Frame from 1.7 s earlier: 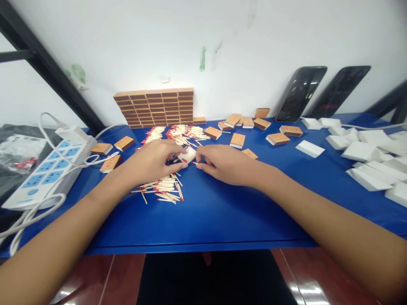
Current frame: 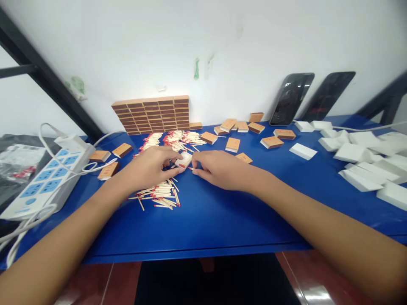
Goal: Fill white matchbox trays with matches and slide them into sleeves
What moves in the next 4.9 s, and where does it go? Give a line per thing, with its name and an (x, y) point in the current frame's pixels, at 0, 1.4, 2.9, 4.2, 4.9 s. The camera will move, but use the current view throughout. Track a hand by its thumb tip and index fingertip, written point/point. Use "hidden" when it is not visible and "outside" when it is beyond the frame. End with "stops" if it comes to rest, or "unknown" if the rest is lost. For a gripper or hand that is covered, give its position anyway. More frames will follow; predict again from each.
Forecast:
left hand: (184, 169)/(184, 161) (184, 176)/(184, 165) (183, 174)/(184, 164) (182, 184)/(184, 169) (182, 189)/(180, 175)

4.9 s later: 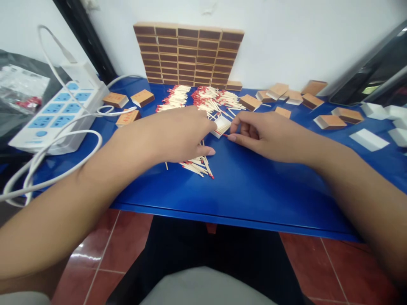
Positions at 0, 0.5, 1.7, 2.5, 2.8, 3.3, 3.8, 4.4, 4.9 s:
white matchbox tray: (221, 126) (221, 124) (222, 122) (223, 116) (223, 120) (232, 125) (232, 127) (229, 123) (230, 130)
red-tipped match: (227, 136) (226, 135) (230, 134) (235, 134) (247, 119) (231, 118) (234, 128) hidden hidden
red-tipped match: hidden hidden hidden (265, 138) (265, 138) (265, 138) (265, 138) (252, 144) (261, 94)
left hand: (211, 153)/(209, 138) (216, 143)/(213, 133) (220, 132)/(210, 130) (218, 128)/(212, 128) (217, 128)/(212, 126) (222, 134)/(233, 114) (223, 135)/(234, 110) (224, 130)/(230, 106) (222, 133)/(232, 111)
right hand: (230, 138)/(234, 137) (229, 136)/(235, 137) (231, 131)/(236, 123) (239, 132)/(243, 137) (251, 117)/(251, 122) (236, 120)/(231, 124) (242, 118)/(241, 123) (257, 145)/(259, 148) (259, 99)/(254, 103)

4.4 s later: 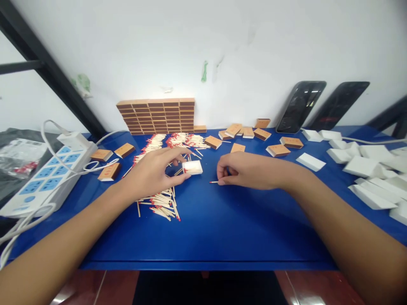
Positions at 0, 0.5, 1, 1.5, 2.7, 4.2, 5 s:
white matchbox tray: (193, 168) (195, 172) (195, 167) (195, 167) (190, 160) (193, 164) (196, 169)
red-tipped match: (215, 182) (215, 141) (201, 140) hidden hidden hidden hidden
red-tipped match: hidden hidden hidden (200, 146) (208, 165) (205, 158) (205, 161)
left hand: (189, 174)/(192, 154) (189, 176)/(194, 157) (191, 175)/(193, 157) (190, 174)/(193, 157) (186, 168)/(188, 146) (188, 172)/(192, 149) (193, 181)/(188, 161)
right hand: (220, 182)/(224, 183) (217, 143)/(215, 145) (205, 141)/(205, 144) (204, 144)/(203, 147) (212, 164)/(215, 168) (212, 154)/(214, 160) (214, 159)/(215, 165)

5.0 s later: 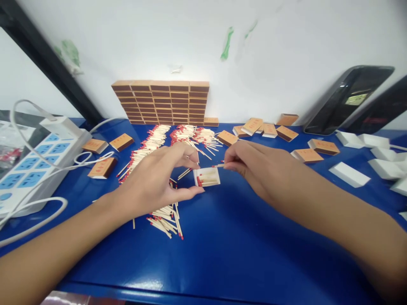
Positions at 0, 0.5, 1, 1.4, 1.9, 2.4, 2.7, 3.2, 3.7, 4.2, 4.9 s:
white matchbox tray: (207, 176) (207, 177) (209, 179) (209, 179) (210, 180) (210, 182) (209, 181) (208, 181) (209, 182) (209, 183) (210, 188)
red-tipped match: (218, 165) (210, 174) (211, 176) (211, 176) (213, 175) (210, 176) (207, 178) (206, 178) hidden hidden hidden
left hand: (201, 189)/(197, 165) (201, 187)/(199, 169) (203, 191)/(200, 173) (203, 191)/(199, 172) (201, 190)/(195, 173) (203, 194)/(196, 171) (204, 195)/(195, 169) (202, 193)/(194, 170) (203, 194)/(195, 171) (204, 194)/(196, 172) (205, 195)/(197, 175)
right hand: (230, 164)/(230, 171) (226, 178)/(222, 184) (227, 177)/(223, 185) (230, 177)/(226, 186) (227, 171)/(224, 177) (220, 175)/(214, 179) (213, 176)/(213, 180) (207, 178)/(206, 179) (213, 178)/(213, 179) (211, 175)/(213, 178) (212, 188)/(216, 198)

